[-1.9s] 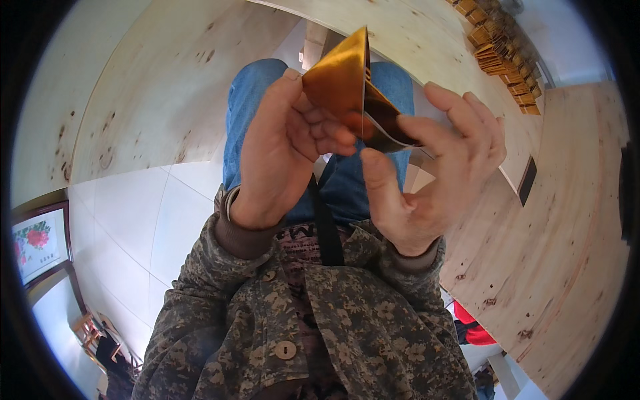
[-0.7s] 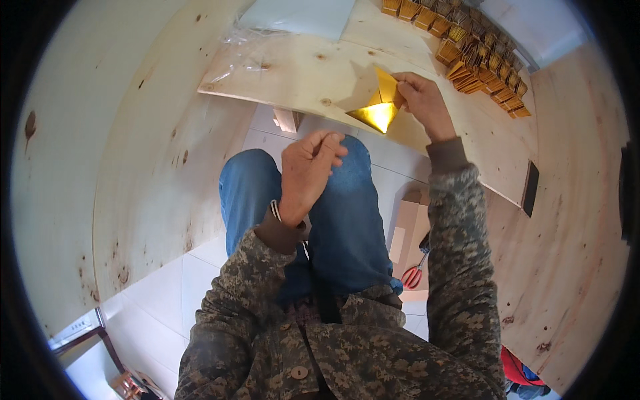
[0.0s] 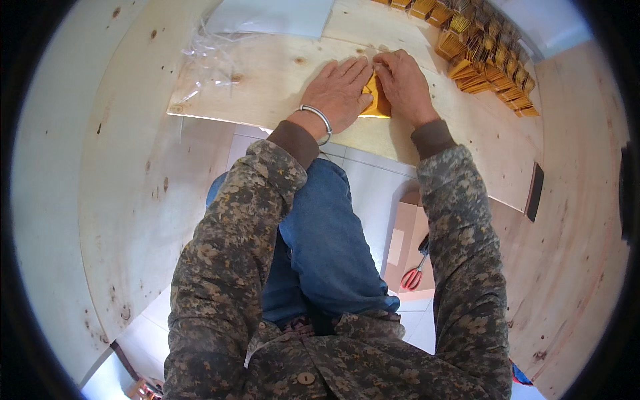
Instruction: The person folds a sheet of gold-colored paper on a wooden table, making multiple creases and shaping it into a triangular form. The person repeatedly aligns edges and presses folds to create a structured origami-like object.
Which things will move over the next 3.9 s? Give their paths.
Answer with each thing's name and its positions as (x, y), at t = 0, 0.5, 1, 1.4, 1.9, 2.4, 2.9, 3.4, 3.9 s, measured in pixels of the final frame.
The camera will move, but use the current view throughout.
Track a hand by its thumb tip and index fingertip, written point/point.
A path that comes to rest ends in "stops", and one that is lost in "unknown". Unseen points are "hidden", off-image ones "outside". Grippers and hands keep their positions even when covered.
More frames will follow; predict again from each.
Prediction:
folded gold paper piece: (376, 99) (365, 91) (363, 78) (361, 75) (362, 79) (368, 100) (388, 122) (390, 108) hidden
left hand: (368, 94)/(368, 65) (363, 95)/(364, 64) (381, 146)/(371, 100) (416, 142)/(386, 90) (411, 146)/(370, 96) (369, 144)/(335, 100) (336, 143)/(322, 100) (353, 127)/(340, 90) (395, 114)/(384, 79)
right hand: (378, 67)/(376, 58) (356, 101)/(372, 64) (364, 100)/(369, 66) (364, 100)/(367, 65) (364, 98)/(367, 65) (353, 124)/(370, 71) (399, 138)/(392, 115) (403, 81)/(400, 67) (378, 113)/(385, 80)

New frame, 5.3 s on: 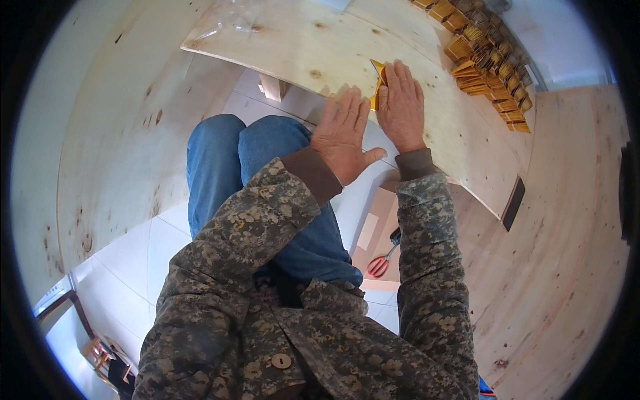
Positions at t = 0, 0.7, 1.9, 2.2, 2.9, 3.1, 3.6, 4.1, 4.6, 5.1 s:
folded gold paper piece: (379, 84) hidden (379, 79) (379, 81) (382, 86) (379, 104) (347, 184) (320, 200) (389, 111) (450, 73)
left hand: (380, 152)/(364, 99) (400, 103)/(385, 60) (400, 162)/(382, 104) (402, 164)/(381, 106) (359, 135)/(345, 93) (337, 126)/(326, 91) (303, 126)/(326, 118) (283, 136)/(302, 137) (336, 97)/(329, 65) (439, 60)/(436, 65)
right hand: (382, 87)/(390, 65) (380, 87)/(388, 65) (382, 87)/(387, 66) (383, 87)/(388, 67) (373, 93)/(394, 65) (370, 124)/(390, 83) (373, 167)/(348, 142) (377, 173)/(375, 186) (395, 129)/(390, 135) (437, 85)/(439, 86)

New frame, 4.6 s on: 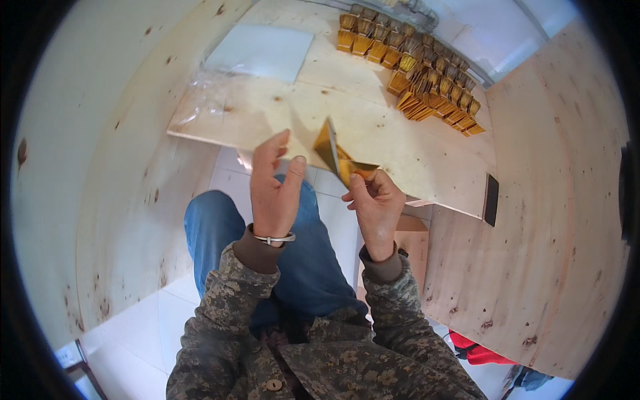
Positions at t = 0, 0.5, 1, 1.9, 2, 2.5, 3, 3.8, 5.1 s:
folded gold paper piece: (341, 161) (390, 111) (409, 102) (404, 100) stops
gold foil sheet with white back: hidden hidden hidden hidden hidden hidden (260, 53) (264, 59) (326, 135)
left hand: (300, 160)/(289, 135) (380, 102)/(382, 106) (404, 97)/(400, 112) (394, 100)/(392, 104) (387, 108)/(383, 109) (264, 99)/(262, 93) (259, 75)/(266, 68) (258, 68)/(255, 67) (319, 177)/(329, 164)
right hand: (354, 173)/(351, 180) (384, 124)/(387, 124) (397, 119)/(399, 121) (398, 109)/(396, 121) (395, 117)/(392, 128) (278, 211)/(279, 203) (278, 209)/(278, 202) (274, 211)/(274, 202) (372, 184)/(368, 175)

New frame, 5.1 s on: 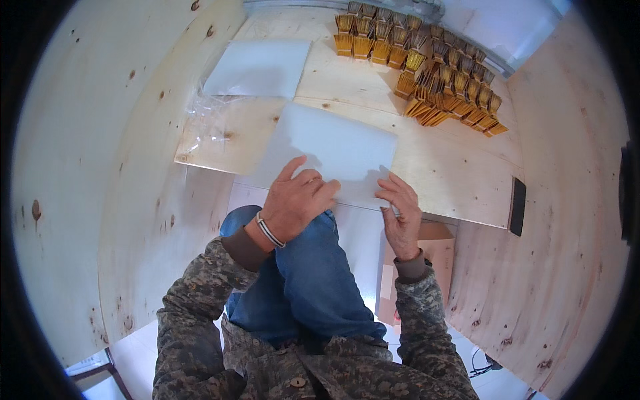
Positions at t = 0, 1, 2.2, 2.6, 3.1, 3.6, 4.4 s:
gold foil sheet with white back: (328, 155) (342, 159) (337, 151) (337, 162) (335, 157) (336, 158) (352, 147)
left hand: (324, 200)/(332, 187) (328, 170)/(314, 144) (331, 171)/(308, 145) (328, 179)/(311, 158) (324, 176)/(307, 153) (325, 181)/(306, 155) (317, 172)/(294, 154)
right hand: (383, 202)/(378, 193) (407, 173)/(415, 160) (389, 180)/(400, 164) (389, 196)/(397, 181) (392, 177)/(401, 169) (394, 173)/(402, 168) (384, 174)/(399, 163)

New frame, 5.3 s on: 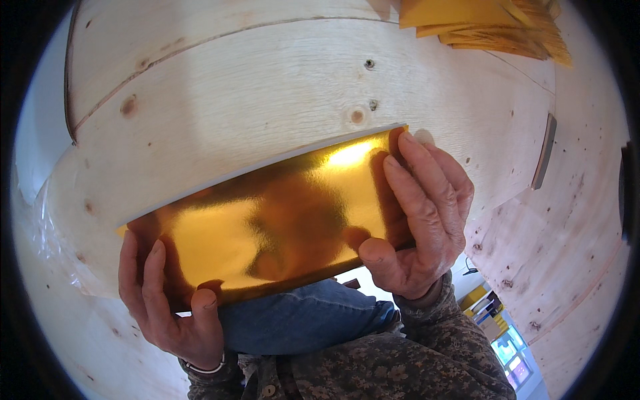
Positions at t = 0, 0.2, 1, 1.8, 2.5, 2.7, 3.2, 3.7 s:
gold foil sheet with white back: (275, 222) (275, 221) (273, 221) (276, 220) (275, 221) (275, 220) (264, 229) (249, 235)
left hand: (213, 288)/(152, 243) (210, 289)/(151, 243) (181, 290)/(149, 243) (182, 289)/(148, 244) (179, 289)/(149, 245) (180, 288)/(148, 244) (207, 284)/(154, 246) (233, 285)/(167, 246)
right hand: (347, 244)/(388, 156) (348, 247)/(387, 157) (340, 257)/(381, 161) (333, 265)/(378, 164) (331, 262)/(378, 163) (329, 265)/(379, 163) (338, 253)/(381, 163) (352, 241)/(390, 162)

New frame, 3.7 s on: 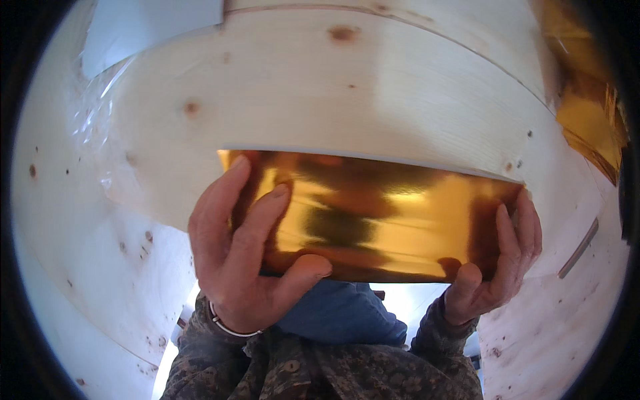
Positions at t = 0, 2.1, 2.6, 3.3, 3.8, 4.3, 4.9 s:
gold foil sheet with white back: (375, 218) (353, 206) (373, 206) (383, 214) (384, 194) (392, 155) (398, 165)
left hand: (330, 259)/(272, 192) (352, 262)/(293, 184) (358, 277)/(273, 171) (332, 234)/(281, 163) (368, 198)/(314, 161) (403, 162)/(337, 136) (383, 151)/(339, 124)

